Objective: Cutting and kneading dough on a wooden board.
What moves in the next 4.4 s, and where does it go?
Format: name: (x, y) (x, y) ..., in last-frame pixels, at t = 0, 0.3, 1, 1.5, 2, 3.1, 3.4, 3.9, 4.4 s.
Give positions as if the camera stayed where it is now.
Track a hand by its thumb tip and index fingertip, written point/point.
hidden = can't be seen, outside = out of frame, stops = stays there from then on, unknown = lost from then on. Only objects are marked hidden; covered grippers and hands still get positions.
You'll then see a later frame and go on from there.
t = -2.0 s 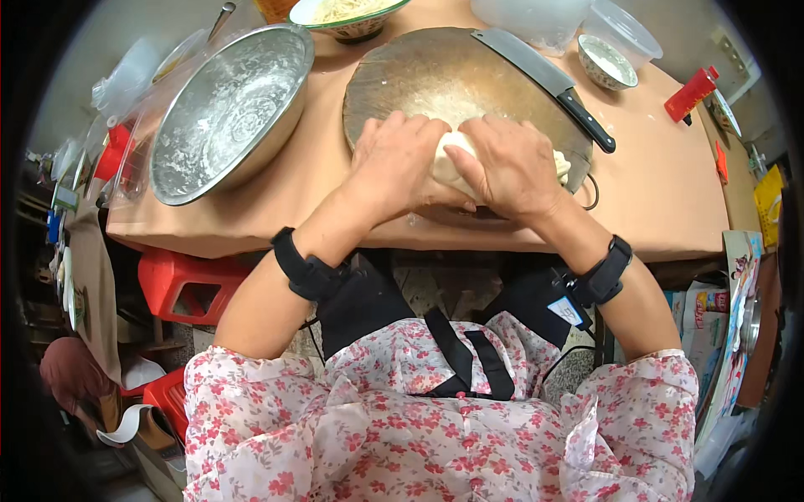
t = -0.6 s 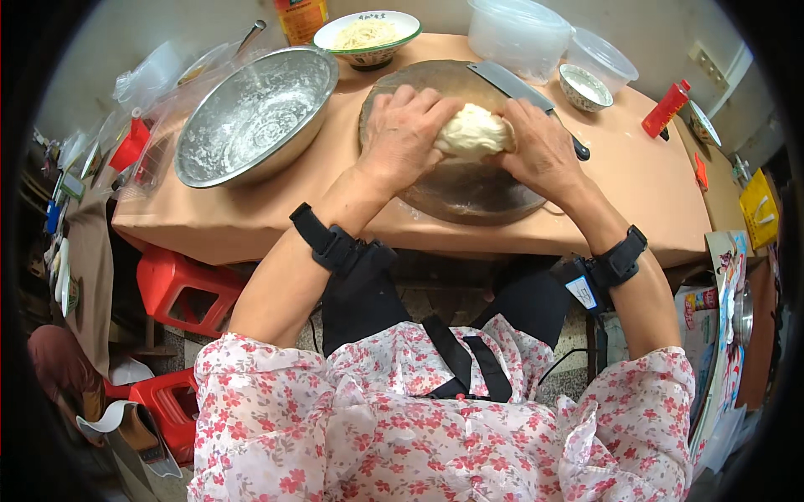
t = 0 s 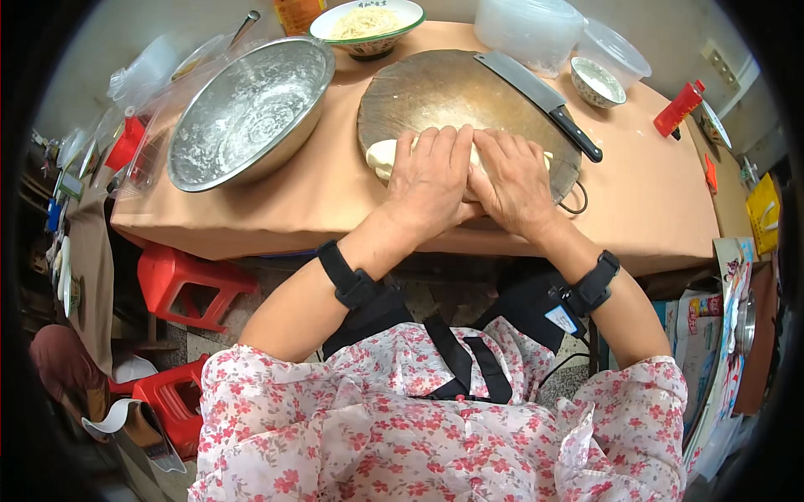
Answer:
left hand: (475, 193)/(470, 128) (478, 177)/(458, 131) (476, 171)/(464, 135) (485, 210)/(483, 144) (495, 168)/(463, 133) (453, 153)/(426, 138) (456, 136)/(426, 127) (274, 349)/(312, 292) (236, 501)/(269, 472)
right hand: (467, 163)/(470, 135) (466, 127)/(478, 139) (473, 124)/(482, 131) (492, 159)/(492, 154) (492, 110)/(497, 127) (452, 129)/(483, 144) (456, 112)/(475, 130) stops

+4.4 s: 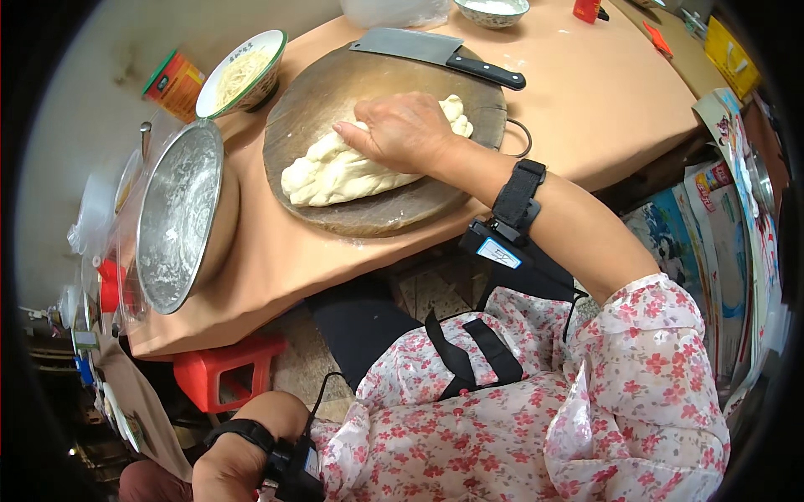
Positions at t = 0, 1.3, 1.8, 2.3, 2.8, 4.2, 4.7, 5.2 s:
left hand: outside outside outside/(491, 491) outside/(470, 491) (463, 496)/(490, 486) (481, 480)/(475, 474) (468, 494)/(476, 478) outside

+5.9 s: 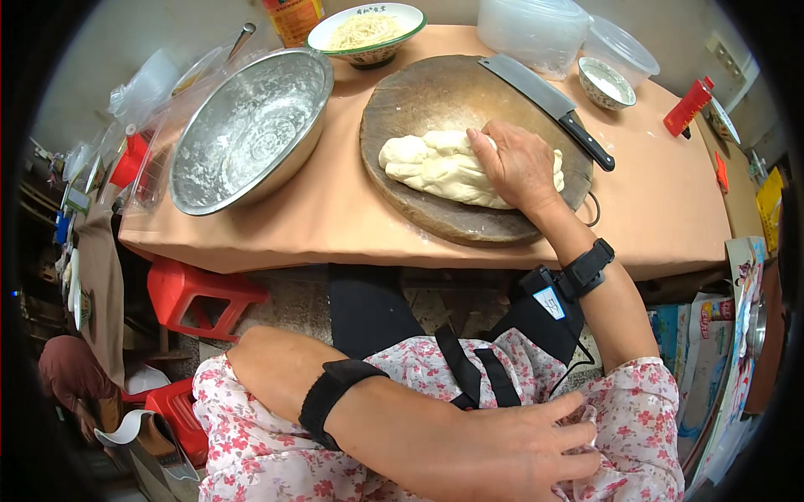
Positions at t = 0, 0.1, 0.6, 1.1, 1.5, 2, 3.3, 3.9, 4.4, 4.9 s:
left hand: outside outside outside outside outside/(544, 500) outside/(575, 479) outside (537, 492)/(542, 496) outside outside

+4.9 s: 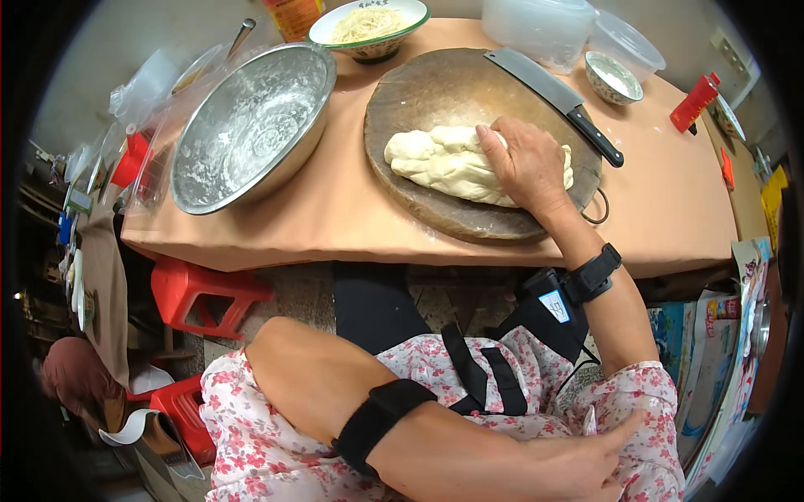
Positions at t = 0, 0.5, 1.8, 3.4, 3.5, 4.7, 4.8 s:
lump of pale dough: (475, 164) (474, 165) (474, 166) (476, 166) (474, 166) (488, 205) (489, 200)
left hand: outside outside outside (392, 496)/(445, 500) (383, 497)/(432, 501) (478, 244)/(494, 185) (484, 233)/(491, 178)
right hand: (476, 132)/(497, 142) (476, 133)/(496, 143) (474, 133)/(496, 142) (475, 134)/(493, 141) (475, 133)/(494, 142) (506, 201)/(515, 181) (506, 182)/(516, 177)

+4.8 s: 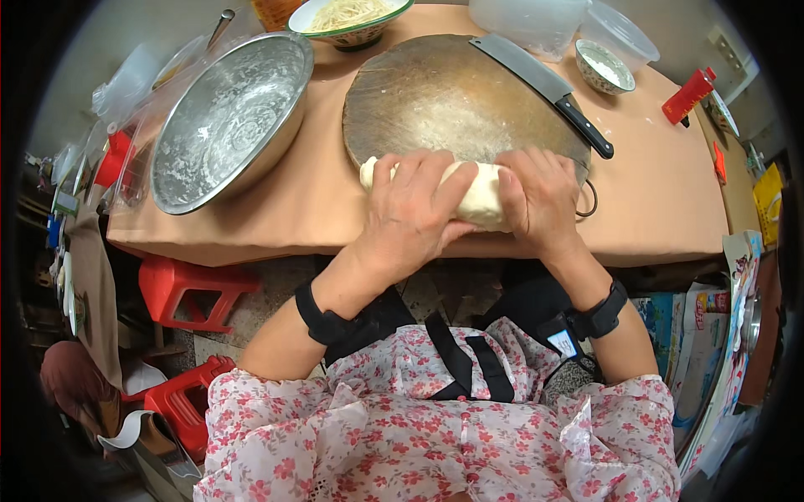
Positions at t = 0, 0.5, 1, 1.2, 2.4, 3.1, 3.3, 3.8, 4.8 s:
lump of pale dough: (472, 192) (478, 146) (482, 160) (482, 175) (477, 181) (481, 144) (481, 143) (470, 159) (472, 139)
left hand: (467, 226)/(475, 169) (474, 163)/(476, 116) (529, 167)/(499, 122) (523, 206)/(500, 138) (496, 225)/(494, 153) (506, 144)/(473, 120) (504, 154)/(479, 120) (453, 152)/(449, 135) (459, 126)/(443, 120)
right hand: (490, 174)/(501, 167) (502, 103)/(515, 123) (495, 123)/(505, 125) (495, 155)/(506, 147) (497, 184)/(508, 155) (505, 109)/(519, 124) (496, 112)/(514, 120) (457, 158)/(474, 136) (459, 98)/(486, 122)

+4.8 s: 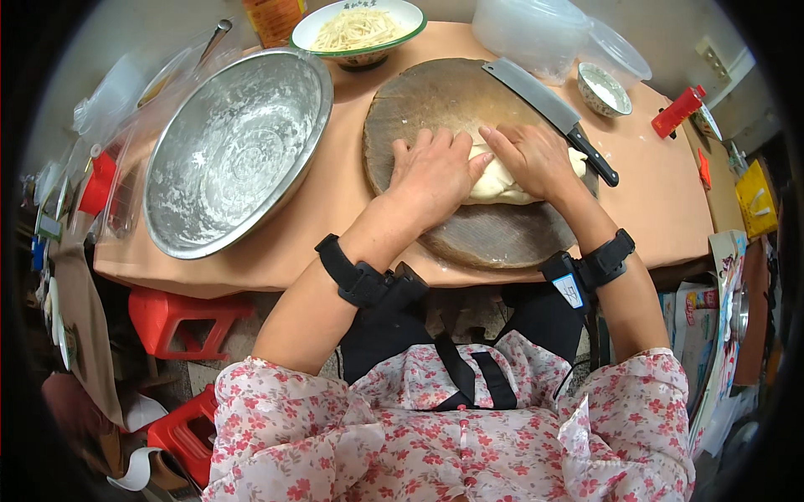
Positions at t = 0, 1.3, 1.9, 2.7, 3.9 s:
lump of pale dough: (492, 172) (507, 215) (507, 217) (496, 191) (495, 176)
left hand: (483, 160)/(462, 151) (510, 250)/(489, 186) (502, 255)/(497, 194) (487, 227)/(486, 163) (502, 191)/(489, 148)
right hand: (482, 132)/(502, 153) (525, 183)/(524, 183) (530, 185)/(529, 184) (514, 176)/(517, 160) (508, 144)/(513, 155)

